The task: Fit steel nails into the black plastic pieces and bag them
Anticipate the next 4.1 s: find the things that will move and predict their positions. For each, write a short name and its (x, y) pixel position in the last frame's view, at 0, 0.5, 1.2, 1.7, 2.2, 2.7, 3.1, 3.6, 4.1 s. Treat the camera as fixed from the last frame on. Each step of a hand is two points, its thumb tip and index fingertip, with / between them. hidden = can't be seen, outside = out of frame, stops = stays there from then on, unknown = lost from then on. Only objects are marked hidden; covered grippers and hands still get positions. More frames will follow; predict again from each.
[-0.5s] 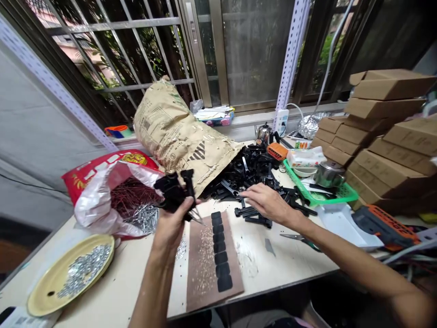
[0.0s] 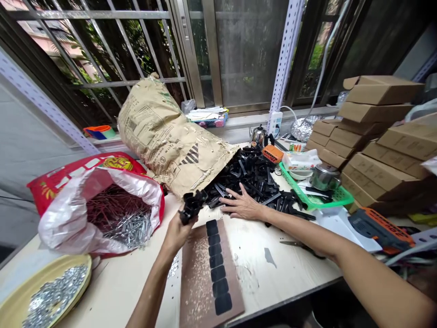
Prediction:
bunch of black plastic pieces with nails: (193, 204) (200, 209) (196, 212) (213, 209) (211, 213) stops
black plastic piece with nail: hidden hidden hidden hidden (192, 202) (192, 216) (178, 238) (200, 226) (213, 228)
left hand: (198, 217)/(195, 211) (196, 216)/(200, 209) (190, 221)/(195, 212) (203, 219)/(210, 205) (196, 204)/(193, 197) (201, 209)/(209, 221) (189, 220)/(188, 239) (163, 253)/(167, 252) (177, 249)/(179, 253)
right hand: (231, 215)/(222, 209) (233, 198)/(224, 195) (212, 206)/(216, 208) (234, 207)/(231, 207) (291, 221)/(284, 215) (240, 256)/(228, 256) (194, 287)/(188, 289) (185, 228)/(171, 224) (197, 234)/(194, 234)

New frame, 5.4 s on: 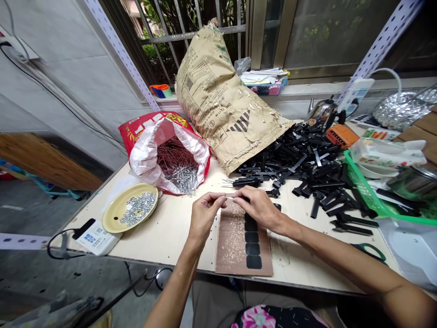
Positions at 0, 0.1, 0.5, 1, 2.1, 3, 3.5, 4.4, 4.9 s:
black plastic piece with nail: (259, 202) (261, 202) (265, 204) (268, 205) (274, 205) (277, 208) (284, 204) (285, 215) (285, 221)
left hand: (226, 198)/(225, 196) (227, 198)/(227, 197) (230, 198)/(229, 196) (234, 198)/(232, 198) (242, 200)/(239, 200) (244, 203)/(241, 204) (239, 205)/(239, 197) (242, 219)/(240, 204) (241, 218)/(240, 204)
right hand: (236, 200)/(233, 199) (237, 199)/(235, 199) (240, 200)/(237, 200) (245, 201)/(239, 200) (252, 202)/(247, 201) (253, 204)/(250, 204) (263, 202)/(261, 202) unknown

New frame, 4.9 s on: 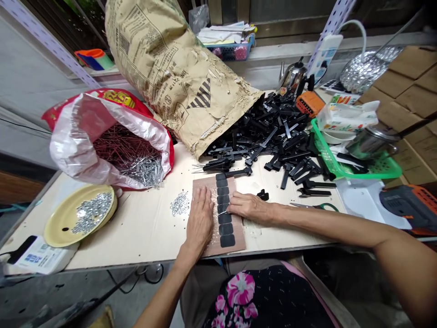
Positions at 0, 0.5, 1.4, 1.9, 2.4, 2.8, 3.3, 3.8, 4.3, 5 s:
black plastic piece with nail: (255, 200) (274, 206) (270, 211) stops
few black plastic pieces with nails: hidden hidden hidden hidden hidden hidden (212, 174) (215, 180) (221, 182) (230, 177)
left hand: (212, 206)/(210, 191) (212, 203)/(210, 186) (209, 203)/(207, 186) (211, 206)/(209, 191) (210, 208)/(208, 193) (187, 208)/(188, 196) (181, 198)/(183, 197) (177, 188)/(179, 190) (178, 186)/(182, 185) (185, 187)/(188, 187)
right hand: (233, 210)/(232, 213) (262, 201)/(259, 196) (273, 153)/(276, 136) (260, 152)/(260, 150) (233, 169)/(231, 165) (204, 171)/(208, 170) (199, 172)/(198, 173) (194, 177)/(190, 176) (197, 184)/(195, 184) (201, 184)/(204, 187)

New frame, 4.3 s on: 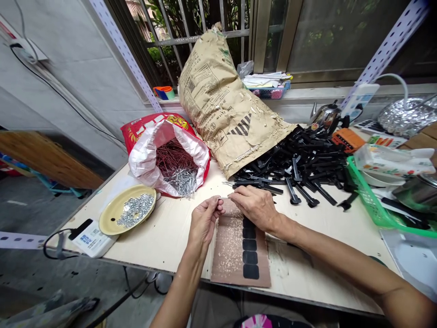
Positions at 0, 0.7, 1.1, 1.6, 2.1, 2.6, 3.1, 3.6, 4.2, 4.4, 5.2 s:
few black plastic pieces with nails: (256, 202) (266, 199) (269, 200) (272, 202) (272, 204) (276, 201) (282, 197) (281, 196) (278, 203) (279, 203) (283, 199)
left hand: (220, 199)/(220, 198) (225, 201)/(225, 201) (227, 201)/(227, 198) (234, 203)/(231, 204) (235, 202)/(233, 203) (236, 201)/(236, 201) (238, 200)/(236, 201) (239, 198)/(236, 204) (240, 198)/(239, 201) (240, 199)/(238, 205) (240, 197)/(241, 197)
right hand: (235, 200)/(231, 199) (239, 201)/(240, 204) (240, 202)/(240, 203) (244, 203)/(243, 204) (244, 203)/(245, 203) (249, 202)/(248, 203) (254, 200)/(251, 202) (250, 198)/(250, 200) (250, 200)/(250, 200) (251, 201)/(250, 203) (254, 196)/(253, 197)

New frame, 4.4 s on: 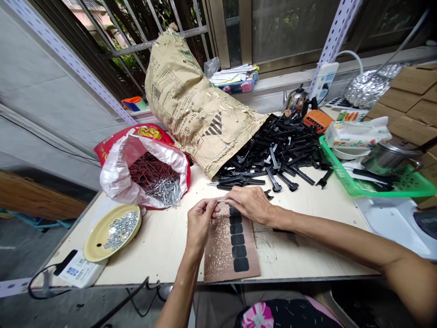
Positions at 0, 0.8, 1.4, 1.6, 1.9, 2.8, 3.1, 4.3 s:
left hand: (217, 201)/(218, 207) (219, 199)/(220, 198) (221, 195)/(220, 196) stops

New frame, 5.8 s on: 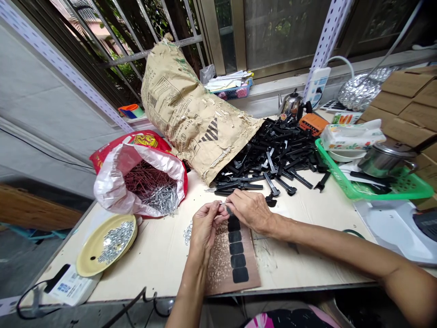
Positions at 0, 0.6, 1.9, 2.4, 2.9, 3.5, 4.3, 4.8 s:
few black plastic pieces with nails: (258, 204) (249, 210) (213, 246) (209, 243) (209, 246) (212, 244) (211, 245) (214, 242)
left hand: (220, 203)/(220, 206) (218, 199)/(218, 196) (223, 200)/(224, 204) (224, 202)/(224, 203) (224, 204)/(226, 206) (226, 202)/(227, 204) (230, 207)/(230, 213) (234, 208)/(232, 216)
right hand: (228, 204)/(231, 204) (224, 201)/(224, 203) (221, 191)/(222, 195) (224, 196)/(224, 198) (228, 194)/(227, 194) (231, 196)/(226, 191) (232, 205)/(230, 205) (231, 205)/(238, 209)

